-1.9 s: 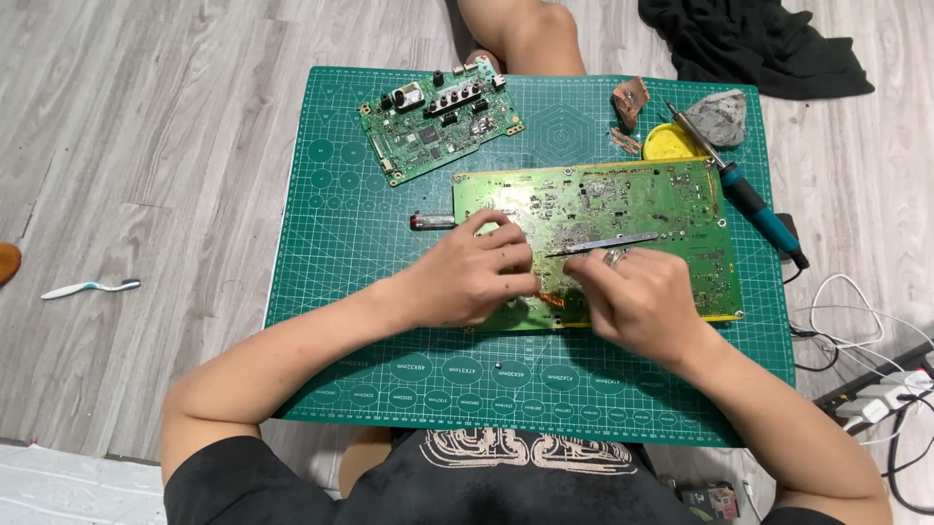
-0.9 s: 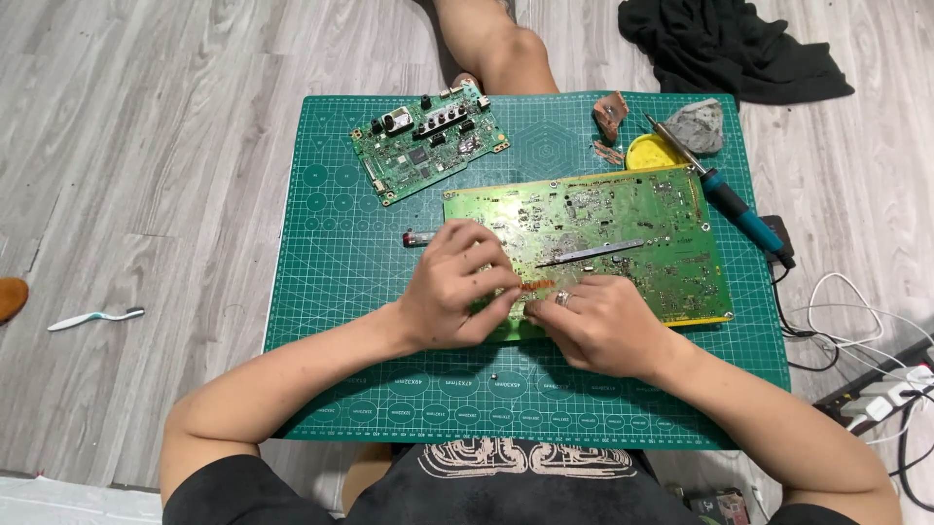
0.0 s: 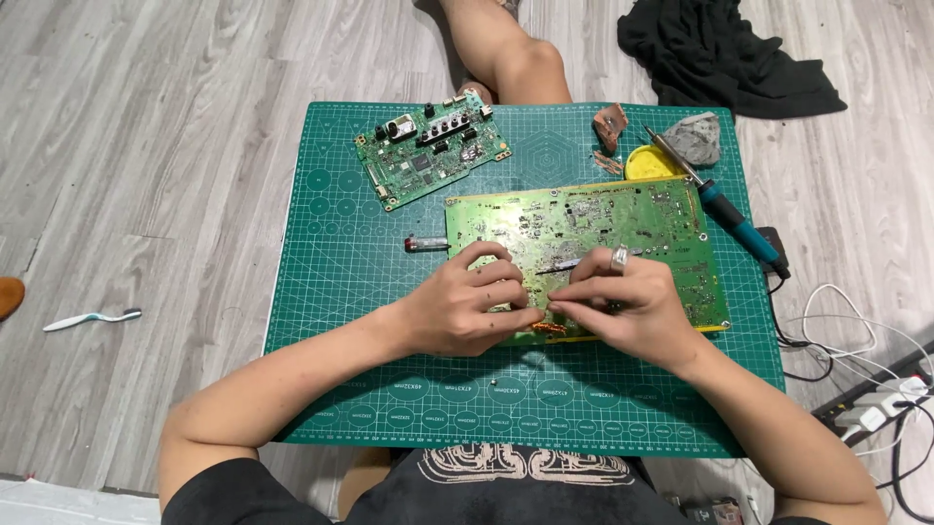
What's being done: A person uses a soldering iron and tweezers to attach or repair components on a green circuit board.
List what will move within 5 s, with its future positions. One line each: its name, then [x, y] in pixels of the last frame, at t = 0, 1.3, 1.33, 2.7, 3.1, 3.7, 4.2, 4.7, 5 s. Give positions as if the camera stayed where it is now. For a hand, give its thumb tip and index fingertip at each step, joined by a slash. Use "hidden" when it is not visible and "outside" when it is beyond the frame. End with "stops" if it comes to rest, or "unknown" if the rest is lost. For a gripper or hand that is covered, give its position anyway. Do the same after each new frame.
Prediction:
small amber tape strip: [547, 325] [534, 302] [534, 303] [545, 293] [543, 289] [544, 281] [527, 255] [533, 298] [536, 299]
left hand: [537, 315]/[532, 312] [524, 308]/[514, 314] [525, 308]/[517, 314] [535, 294]/[541, 291] [532, 296]/[533, 292] [531, 284]/[532, 286] [511, 258]/[519, 258] [526, 287]/[535, 286] [530, 299]/[536, 289]
right hand: [557, 305]/[558, 305] [553, 307]/[549, 270] [549, 309]/[544, 273] [540, 306]/[531, 276] [541, 306]/[532, 280] [545, 306]/[541, 264] [550, 295]/[555, 277] [540, 304]/[539, 299] [546, 301]/[540, 298]

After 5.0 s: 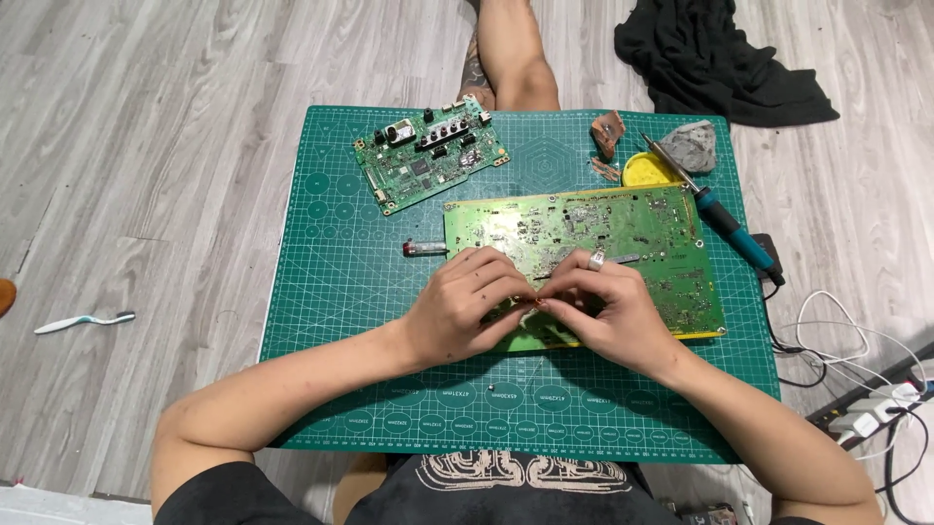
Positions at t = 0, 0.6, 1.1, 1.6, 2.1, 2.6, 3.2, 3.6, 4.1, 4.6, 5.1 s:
small amber tape strip: [536, 302] [534, 303] [528, 302] [520, 300] [511, 312] [504, 315] [518, 320] [532, 310] stops
left hand: [529, 302]/[535, 292] [534, 302]/[536, 295] [526, 304]/[527, 297] [524, 306]/[521, 295] [517, 313]/[510, 306] [525, 325]/[507, 314] [542, 344]/[525, 321] [536, 319]/[534, 307] [537, 309]/[531, 309] [532, 305]/[527, 301] [530, 310]/[531, 309]
right hand: [545, 304]/[539, 301] [540, 306]/[537, 310] [542, 308]/[533, 306] [540, 312]/[526, 309] [532, 327]/[520, 321] [522, 366]/[515, 318] [528, 330]/[533, 319] [550, 311]/[547, 309] [550, 317]/[542, 328] [545, 308]/[545, 300] [544, 313]/[542, 314]

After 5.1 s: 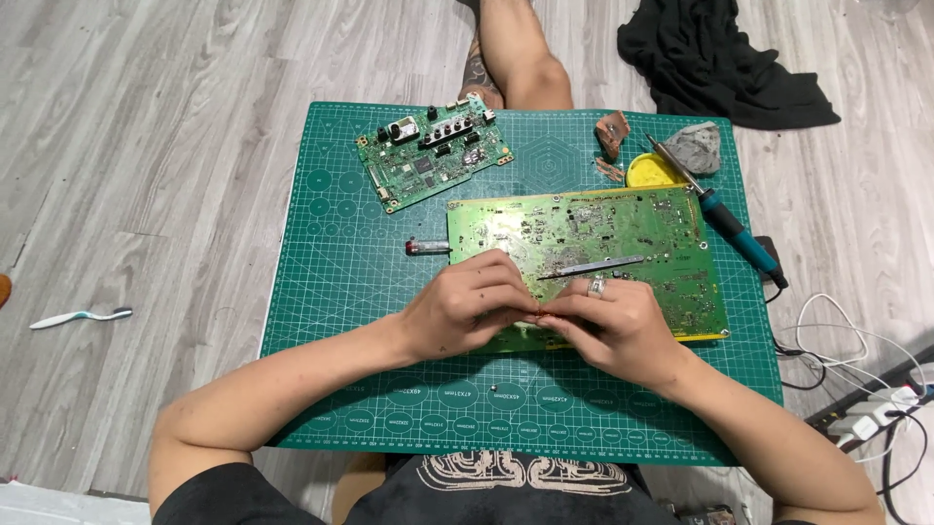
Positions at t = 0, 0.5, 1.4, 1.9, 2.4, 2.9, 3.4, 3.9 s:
small amber tape strip: [537, 314] [538, 365] [545, 316] [532, 312] [239, 228] [240, 274] [241, 305] [242, 326]
teal soldering iron: [717, 210] [717, 210] [717, 210] [717, 210] [717, 210] [717, 210] [717, 210] [735, 214]
left hand: [533, 310]/[534, 310] [538, 365]/[536, 362] [540, 320]/[542, 316] [527, 322]/[524, 315] [240, 243]/[220, 218] [272, 293]/[265, 279] [161, 227]/[180, 223] [472, 248]/[475, 254]
right hand: [547, 313]/[544, 315] [542, 363]/[542, 380] [556, 321]/[548, 323] [546, 331]/[531, 322] [580, 302]/[571, 298] [616, 280]/[610, 274] [698, 211]/[718, 214] [755, 239]/[756, 232]

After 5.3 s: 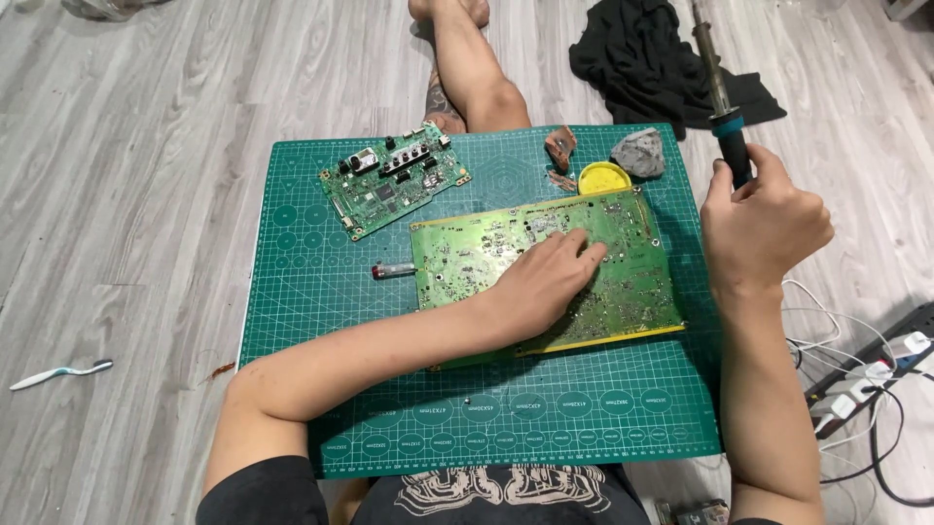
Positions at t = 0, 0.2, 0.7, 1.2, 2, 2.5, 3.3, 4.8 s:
teal soldering iron: [728, 134] [709, 142] [696, 149] [640, 183] [660, 218] [663, 217] [663, 222] [639, 215]
metal tweezers: hidden [588, 265] [523, 255] [453, 244] [426, 203] [422, 225] [420, 215] [446, 231]
left hand: [557, 273]/[588, 249] [570, 282]/[575, 261] [549, 273]/[566, 269] [435, 239]/[433, 233] [397, 209]/[403, 210] [420, 227]/[410, 241] [419, 219]/[417, 239] [429, 234]/[421, 230]
right hand: [730, 165]/[748, 147] [718, 166]/[729, 151] [709, 175]/[721, 152] [658, 187]/[658, 150] [666, 171]/[669, 196] [677, 176]/[682, 199] [669, 187]/[677, 211] [637, 183]/[640, 201]

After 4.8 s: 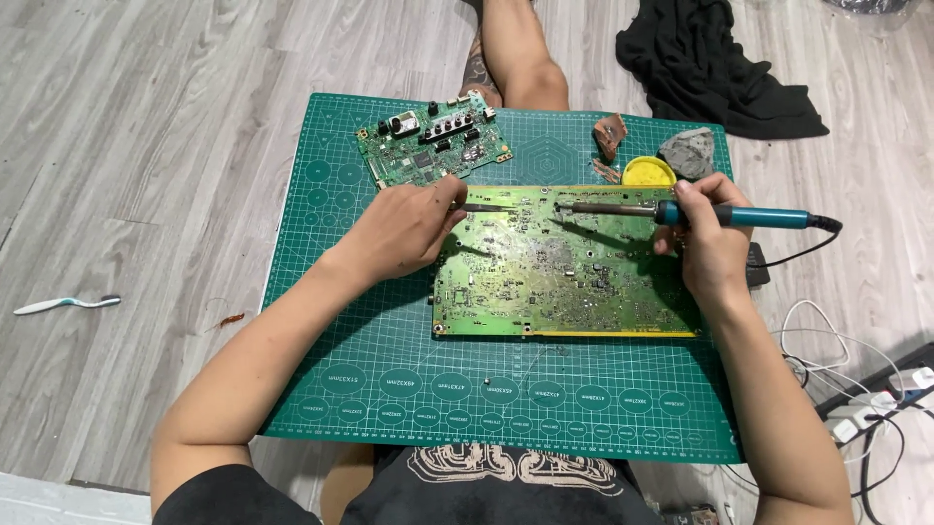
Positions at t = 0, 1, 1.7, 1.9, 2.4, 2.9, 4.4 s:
teal soldering iron: [680, 214] [648, 221] [650, 223] [646, 220] [640, 223] [643, 223] [632, 230]
right hand: [684, 181]/[683, 200] [651, 200]/[648, 212] [651, 203]/[652, 215] [648, 202]/[648, 212] [641, 208]/[644, 212] [642, 210]/[645, 210] [629, 220]/[635, 218]

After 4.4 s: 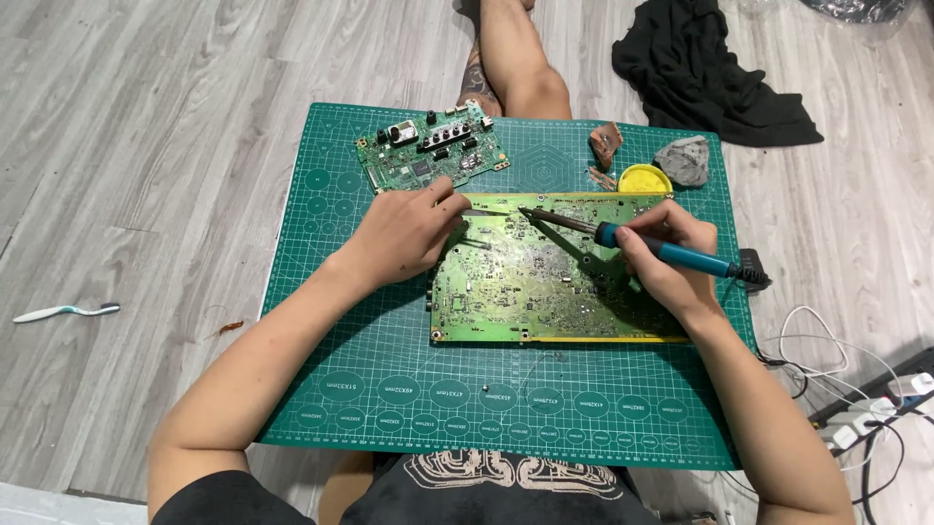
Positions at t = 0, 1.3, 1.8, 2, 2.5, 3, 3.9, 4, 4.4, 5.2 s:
teal soldering iron: [625, 239] [637, 233] [635, 234] [636, 234] [626, 246] [625, 246] [620, 251] [629, 254] [636, 257] [645, 228]
right hand: [622, 230]/[627, 228] [634, 215]/[636, 222] [630, 219]/[634, 221] [634, 220]/[635, 222] [621, 232]/[627, 233] [623, 235]/[629, 234] [612, 239]/[623, 241] [624, 238]/[634, 244] [634, 239]/[642, 249] [648, 212]/[644, 219]

